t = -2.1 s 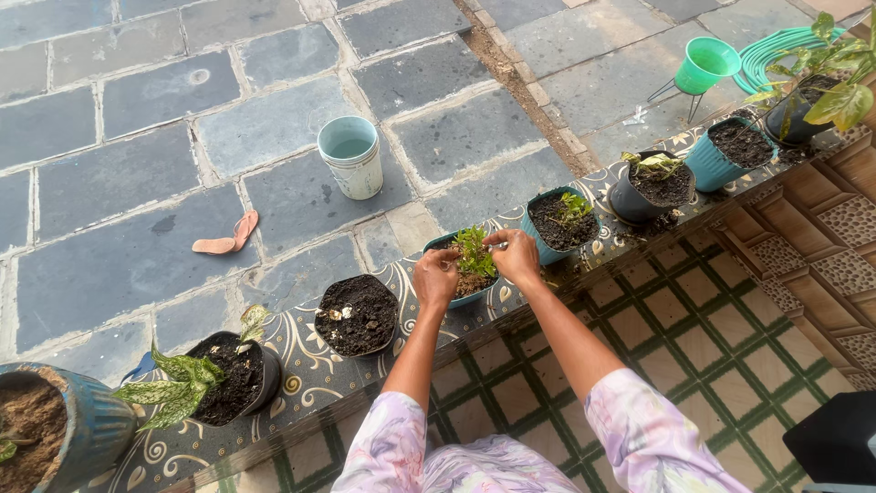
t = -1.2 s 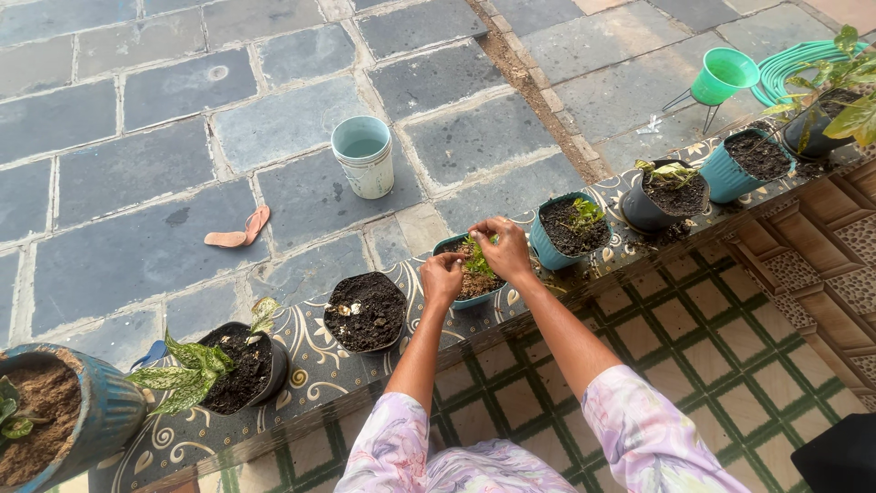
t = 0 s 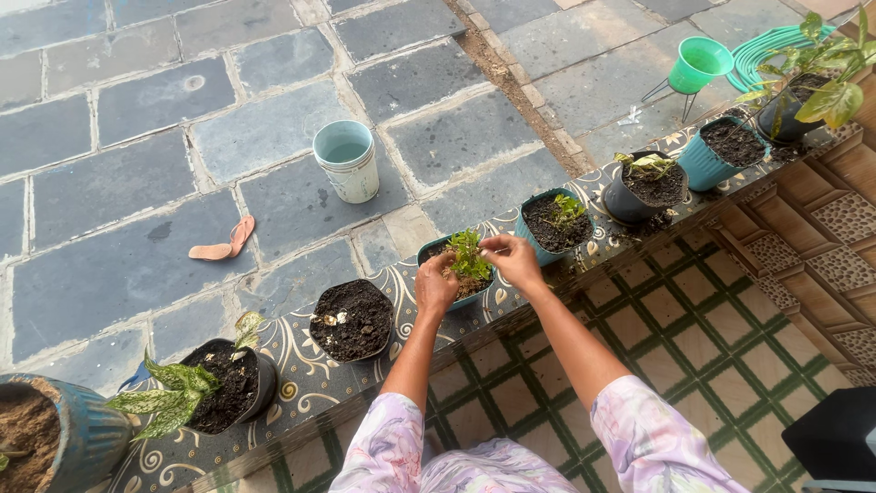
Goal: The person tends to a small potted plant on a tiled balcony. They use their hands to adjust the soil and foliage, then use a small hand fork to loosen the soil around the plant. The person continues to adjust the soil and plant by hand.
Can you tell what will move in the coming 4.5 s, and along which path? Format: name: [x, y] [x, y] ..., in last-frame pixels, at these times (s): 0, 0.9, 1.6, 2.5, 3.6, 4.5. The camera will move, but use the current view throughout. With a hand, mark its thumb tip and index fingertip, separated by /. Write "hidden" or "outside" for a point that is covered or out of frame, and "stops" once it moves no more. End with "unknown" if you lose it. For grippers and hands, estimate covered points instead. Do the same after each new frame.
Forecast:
left hand: [452, 272]/[454, 255] [466, 261]/[453, 245] [460, 265]/[444, 248] [471, 258]/[468, 239] [460, 268]/[446, 234] [463, 267]/[459, 262]
right hand: [482, 252]/[481, 246] [493, 271]/[493, 268] [488, 270]/[489, 262] [496, 249]/[493, 247] [478, 249]/[478, 239] [473, 251]/[471, 246]

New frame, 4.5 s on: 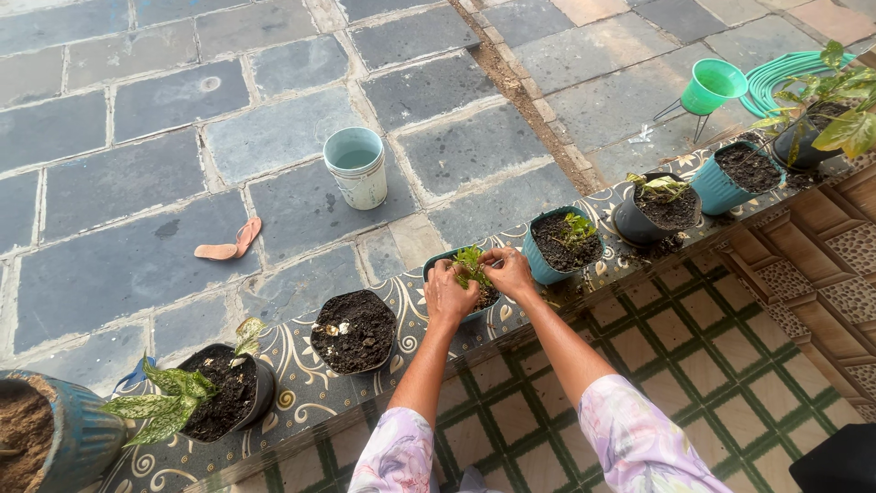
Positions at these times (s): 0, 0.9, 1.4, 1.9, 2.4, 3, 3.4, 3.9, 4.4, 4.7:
left hand: [472, 282]/[467, 276] [471, 284]/[465, 276] [472, 284]/[465, 276] [470, 285]/[464, 276] [471, 285]/[463, 277] [470, 286]/[461, 274] [471, 284]/[474, 257] [473, 281]/[472, 261] [478, 280]/[478, 253] [485, 271]/[479, 256]
right hand: [482, 266]/[480, 260] [476, 264]/[478, 260] [480, 279]/[483, 271] [494, 260]/[494, 263] [482, 276]/[486, 277] [498, 260]/[501, 260] [493, 267]/[482, 261] [494, 254]/[487, 250] [489, 256]/[487, 254] [487, 259]/[488, 259]

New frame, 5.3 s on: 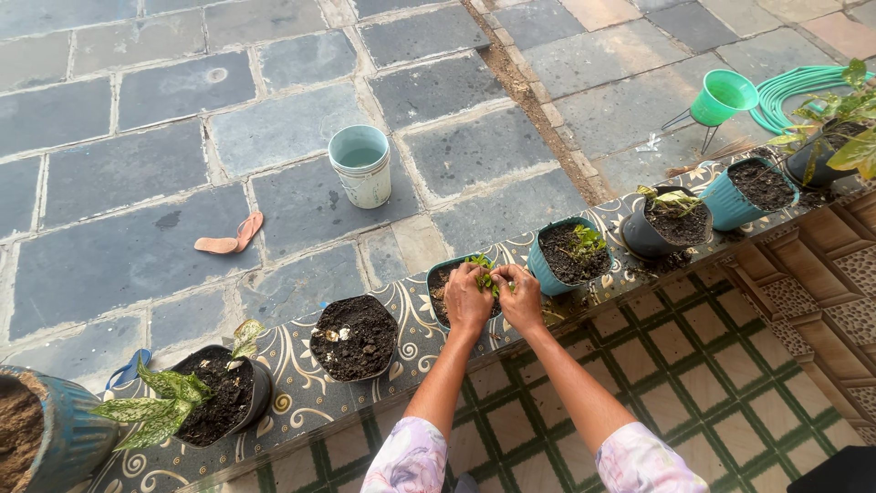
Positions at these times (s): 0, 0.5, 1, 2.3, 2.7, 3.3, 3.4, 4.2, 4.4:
left hand: [486, 282]/[487, 272] [485, 285]/[482, 276] [485, 292]/[482, 281] [484, 294]/[484, 280] [454, 287]/[451, 282] [447, 322]/[448, 311] [448, 330]/[447, 317] [445, 331]/[452, 327] [446, 334]/[454, 326]
right hand: [495, 275]/[495, 274] [497, 267]/[492, 266] [498, 258]/[483, 258] [491, 242]/[490, 246] [505, 272]/[507, 273] [496, 302]/[496, 292] [492, 302]/[495, 296] [488, 322]/[488, 318] [490, 319]/[489, 315]

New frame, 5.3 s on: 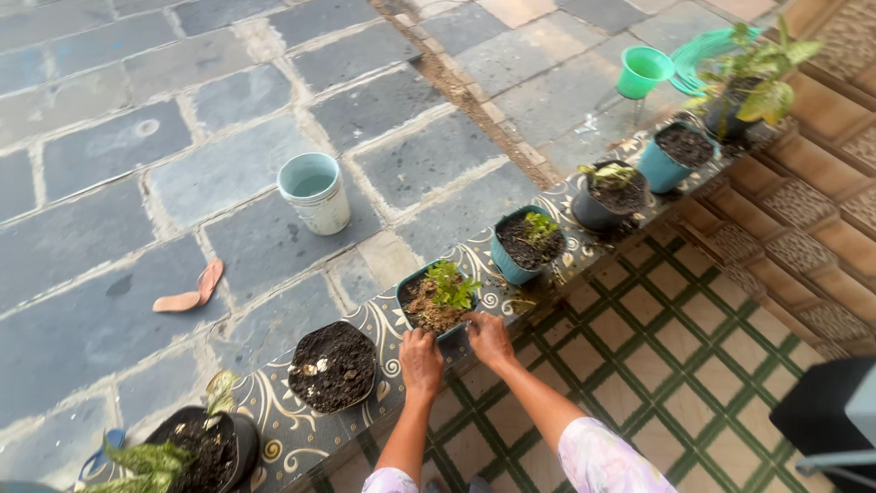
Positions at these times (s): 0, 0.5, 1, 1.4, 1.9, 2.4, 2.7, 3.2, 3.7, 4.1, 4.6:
left hand: [434, 340]/[434, 339] [462, 333]/[462, 329] [539, 350]/[540, 347] [573, 363]/[575, 361] [634, 388]/[636, 384] [793, 492]/[797, 491] outside outside outside outside [760, 491]/[762, 491]
right hand: [469, 326]/[464, 317] [476, 337]/[473, 319] [546, 353]/[544, 348] [578, 367]/[575, 360] [640, 394]/[636, 386] outside/[801, 490] outside outside outside outside outside

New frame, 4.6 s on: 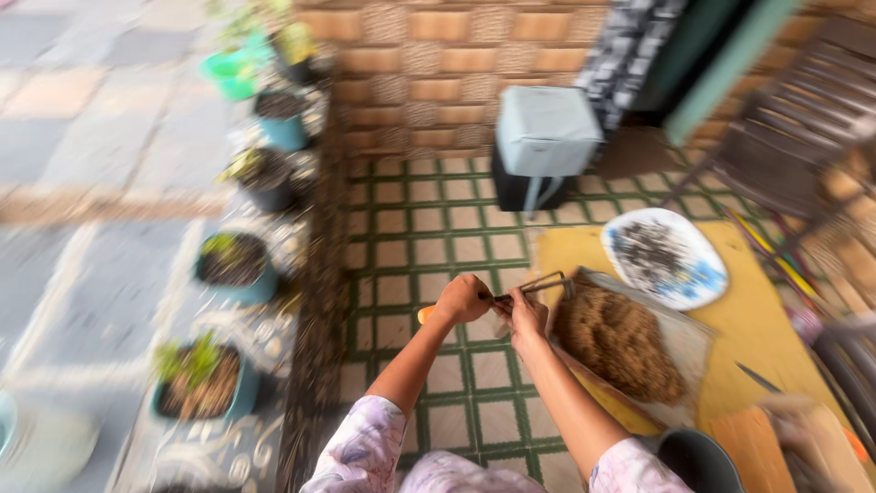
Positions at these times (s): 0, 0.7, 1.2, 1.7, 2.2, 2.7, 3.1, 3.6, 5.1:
hand fork with orange handle: [493, 299] [248, 423] [241, 442] [246, 424] [247, 425] [246, 428] [259, 432] [281, 420] [251, 377]
left hand: [489, 301]/[491, 299] [254, 434]/[248, 430] [230, 451]/[238, 450] [208, 439]/[188, 440] [216, 434]/[193, 433] [214, 432]/[194, 432] [218, 431]/[195, 432] [213, 432]/[193, 432] [221, 381]/[181, 378]
right hand: [510, 285]/[506, 292] [245, 390]/[245, 405] [203, 419]/[208, 436] [208, 409]/[220, 420] [215, 410]/[227, 415] [212, 413]/[228, 425] [225, 416]/[239, 431] [249, 411]/[266, 420] [222, 358]/[230, 374]

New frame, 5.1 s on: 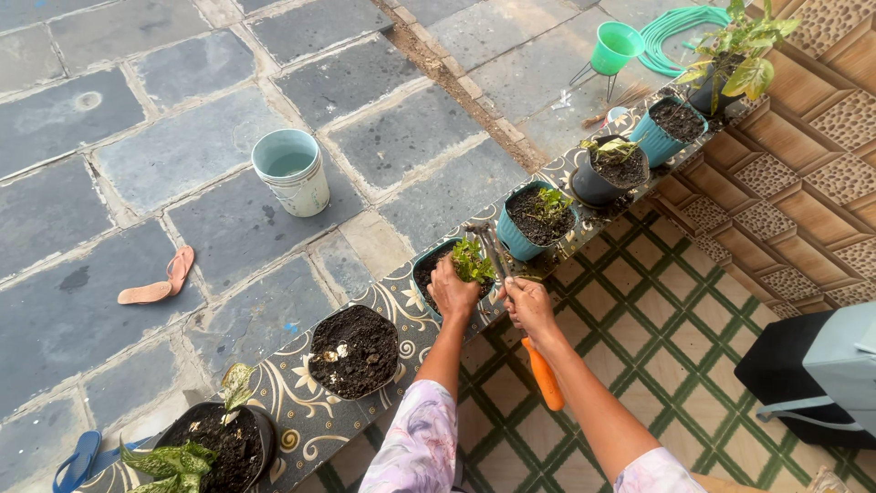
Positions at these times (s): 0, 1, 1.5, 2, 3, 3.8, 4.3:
hand fork with orange handle: [521, 319] [497, 349] [483, 344] [465, 351] [448, 368] [484, 376] [498, 366]
left hand: [470, 283]/[449, 254] [467, 292]/[444, 258] [437, 302]/[418, 291] [431, 305]/[418, 291] stops
right hand: [507, 279]/[503, 296] [501, 310]/[492, 322] [489, 304]/[479, 318] [469, 321]/[462, 326] [455, 332]/[448, 339] [469, 338]/[470, 355] [480, 333]/[482, 348]

